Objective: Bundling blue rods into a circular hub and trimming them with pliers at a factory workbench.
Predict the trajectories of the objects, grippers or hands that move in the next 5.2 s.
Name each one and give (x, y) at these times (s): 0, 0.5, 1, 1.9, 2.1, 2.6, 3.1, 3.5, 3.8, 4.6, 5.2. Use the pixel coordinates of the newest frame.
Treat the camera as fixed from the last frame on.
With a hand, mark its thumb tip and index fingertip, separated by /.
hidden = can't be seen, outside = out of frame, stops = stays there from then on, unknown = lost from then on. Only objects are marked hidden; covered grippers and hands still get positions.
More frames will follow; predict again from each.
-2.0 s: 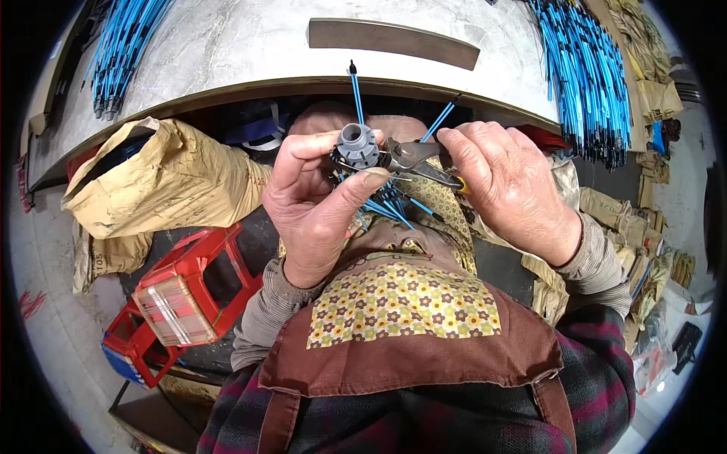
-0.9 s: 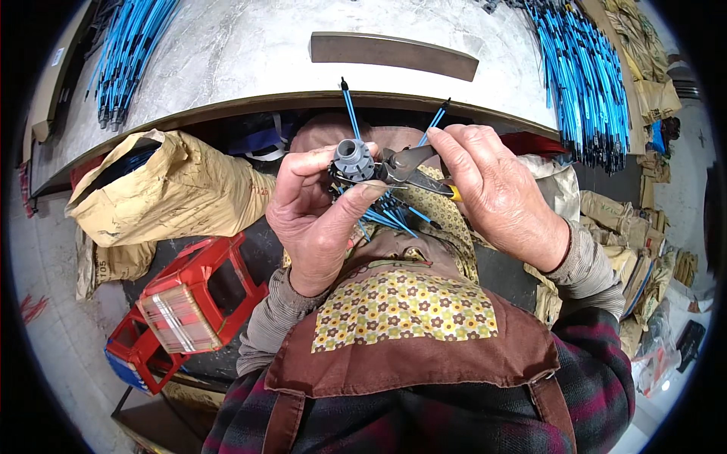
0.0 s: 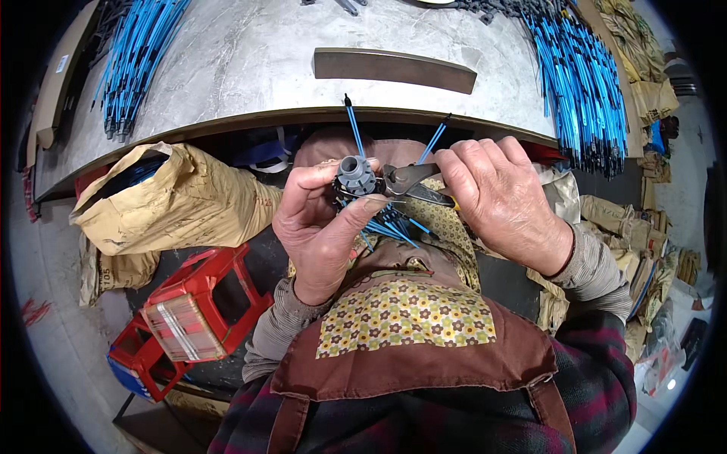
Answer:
grey hub with wired blue rods: (357, 182) (358, 186) (362, 184) (382, 186) (381, 186) (380, 184) (370, 182) (367, 179) (362, 178) (351, 178) (351, 178)
yellow-handled pliers: (435, 186) (437, 195) (459, 204) (484, 214) (480, 213) (475, 209) (452, 208) (480, 193) (467, 192) (454, 192) (449, 191)
left hand: (379, 210)/(338, 170) (378, 211)/(342, 174) (377, 212)/(347, 169) (398, 213)/(368, 171) (397, 214)/(366, 172) (397, 213)/(364, 171) (388, 207)/(359, 166) (384, 206)/(355, 167) (377, 205)/(346, 168) (367, 205)/(338, 169) (367, 203)/(338, 167)
right hand: (458, 180)/(449, 154) (443, 201)/(445, 182) (451, 233)/(434, 209) (466, 237)/(464, 209) (463, 238)/(460, 210) (458, 234)/(462, 208) (434, 223)/(444, 206) (466, 222)/(477, 198) (452, 222)/(467, 201) (439, 211)/(449, 196) (427, 217)/(439, 209)

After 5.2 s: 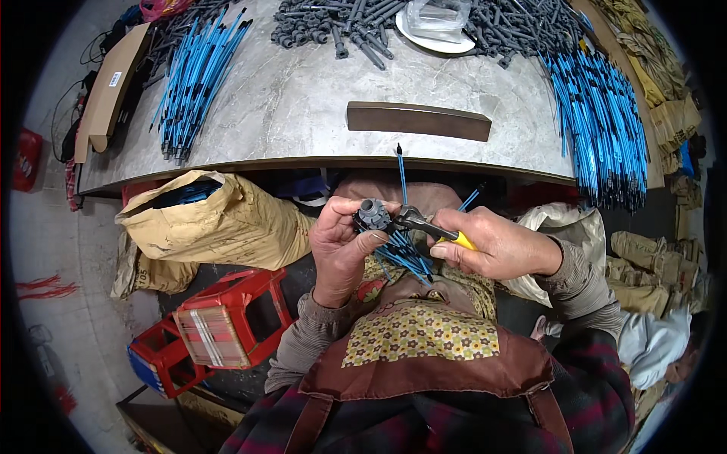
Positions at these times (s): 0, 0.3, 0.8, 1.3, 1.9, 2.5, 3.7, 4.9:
grey hub with wired blue rods: (374, 219) (376, 219) (377, 220) (378, 221) (366, 210) (356, 210) (378, 208) (379, 198)
yellow-handled pliers: (446, 234) (448, 234) (448, 235) (449, 240) (447, 199) (475, 62) (484, 75) (484, 75)
left hand: (386, 241)/(364, 209) (386, 240)/(366, 210) (387, 240)/(366, 210) (389, 242)/(366, 212) (373, 227)/(363, 190) (339, 208)/(369, 189) (392, 220)/(389, 186) (394, 208)/(390, 180)
right hand: (437, 255)/(448, 249) (437, 255)/(449, 248) (438, 255)/(447, 248) (438, 258)/(446, 251) (448, 203)/(451, 203) (469, 63)/(486, 54) (407, 236)/(411, 225) (400, 224)/(407, 213)

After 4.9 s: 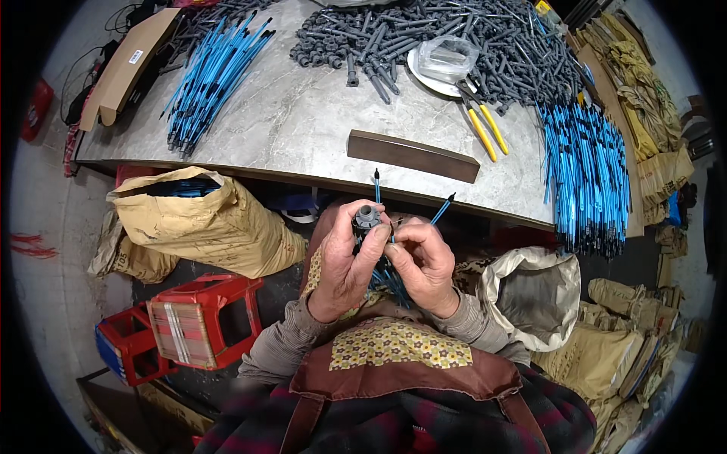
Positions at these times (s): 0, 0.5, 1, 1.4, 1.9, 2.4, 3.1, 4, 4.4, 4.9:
grey hub with wired blue rods: (367, 222) (376, 231) (456, 237) (467, 254) (458, 255) (500, 260) (485, 257) (470, 228) (471, 233) (476, 240)
left hand: (380, 234)/(380, 208) (369, 240)/(376, 222) (444, 268)/(452, 232) (452, 279)/(464, 240) (447, 256)/(450, 232) (448, 247)/(439, 239) (445, 263)/(451, 230) (451, 226)/(453, 221) (446, 228)/(449, 224) (425, 248)/(429, 239)
right hand: (383, 249)/(391, 240) (384, 261)/(395, 236) (419, 270)/(469, 227) (441, 287)/(472, 239) (444, 283)/(466, 228) (467, 276)/(495, 228) (472, 276)/(472, 229) (433, 247)/(456, 198) (442, 240)/(467, 202) (466, 240)/(470, 214)

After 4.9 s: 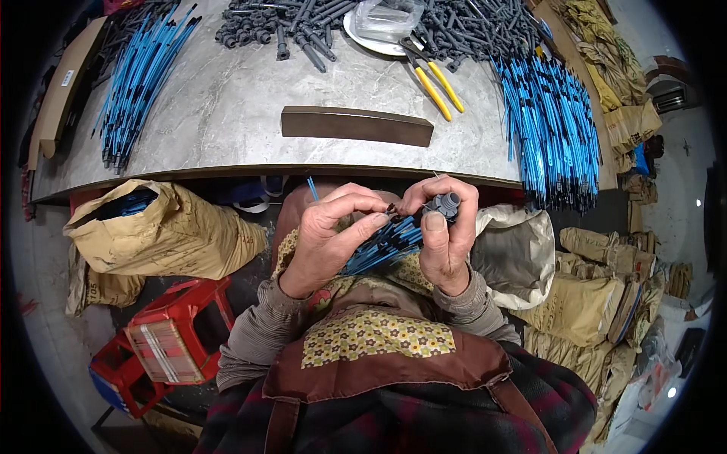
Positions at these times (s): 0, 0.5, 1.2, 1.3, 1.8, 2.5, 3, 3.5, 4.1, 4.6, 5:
grey hub with wired blue rods: (438, 211) (432, 219) (421, 220) (422, 220) (411, 222) (372, 218) (377, 221) (387, 225) (401, 230) (404, 234) (405, 216)
left hand: (382, 227)/(385, 216) (390, 227)/(395, 214) (389, 233)/(395, 216) (387, 235)/(392, 218) (392, 235)/(388, 225) (358, 222)/(346, 207) (362, 224)/(351, 223) (364, 228)/(356, 230) (383, 219)/(374, 216) (394, 225)/(386, 209) (388, 227)/(384, 210)
right hand: (427, 214)/(428, 183) (410, 219)/(420, 195) (387, 223)/(413, 191) (378, 232)/(411, 192) (362, 252)/(397, 186) (380, 245)/(393, 210) (378, 246)/(393, 227) (371, 259)/(390, 244) (385, 257)/(411, 236) (400, 251)/(417, 221) (398, 240)/(415, 208)

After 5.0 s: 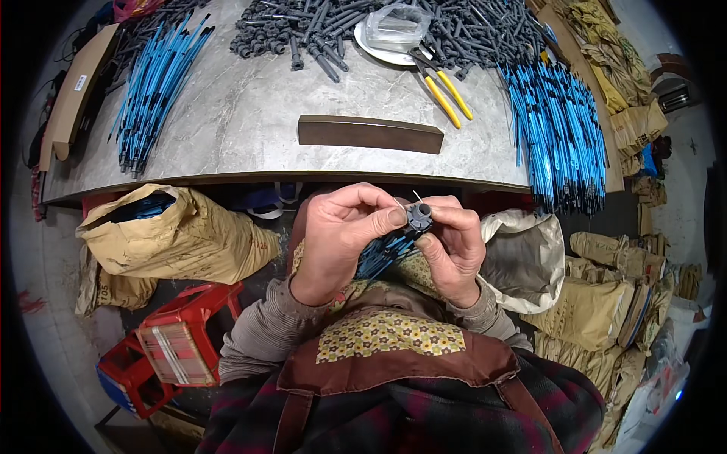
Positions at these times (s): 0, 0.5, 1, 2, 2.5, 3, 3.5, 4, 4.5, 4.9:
grey hub with wired blue rods: (417, 220) (411, 220) (411, 222) (395, 237) (377, 256) (351, 239) (316, 240) (309, 240) stops
left hand: (401, 231)/(397, 214) (395, 237)/(399, 208) (388, 241)/(396, 211) (388, 263)/(388, 235) (374, 276)/(372, 245) (346, 262)/(344, 231) (316, 256)/(309, 224) (313, 259)/(301, 223) (324, 253)/(320, 211) (322, 253)/(319, 212)
right hand: (411, 243)/(427, 212) (405, 245)/(417, 204) (400, 252)/(413, 209) (393, 252)/(396, 216) (382, 275)/(375, 241) (352, 261)/(351, 225) (323, 266)/(318, 227) (340, 264)/(340, 252) (329, 259)/(328, 249) (335, 260)/(337, 251)

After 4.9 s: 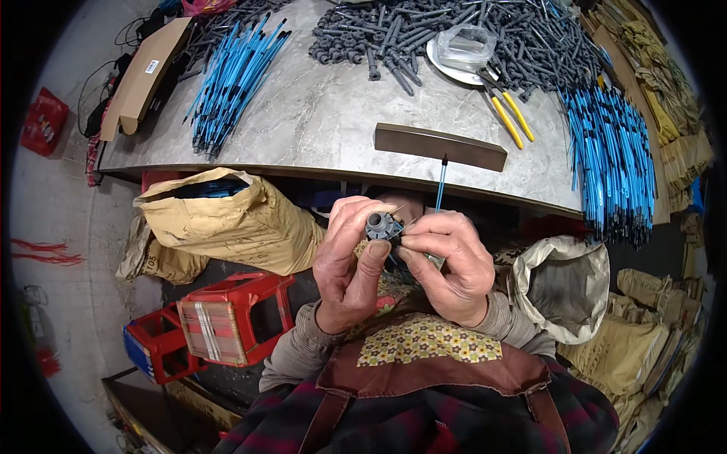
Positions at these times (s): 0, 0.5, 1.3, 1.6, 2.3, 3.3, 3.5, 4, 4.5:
grey hub with wired blue rods: (383, 228) (387, 222) (402, 231) (395, 233) (409, 238) (412, 244) (411, 243) (416, 252) (417, 251)
yellow-handled pliers: (505, 109) (505, 109) (505, 109) (505, 109) (505, 109) (537, 104) (542, 167) (484, 249) (484, 249)
left hand: (392, 245)/(394, 208) (400, 237)/(400, 208) (413, 241)/(414, 206) (408, 241)/(411, 209) (416, 246)/(417, 213) (426, 251)/(427, 218) (425, 251)/(425, 218) (433, 263)/(434, 229) (433, 263)/(432, 229)
right hand: (401, 255)/(406, 244) (405, 243)/(410, 230) (420, 241)/(430, 232) (414, 253)/(422, 241) (430, 256)/(442, 245) (528, 96)/(520, 100) (541, 163)/(525, 160) (490, 269)/(491, 243) (491, 266)/(489, 240)

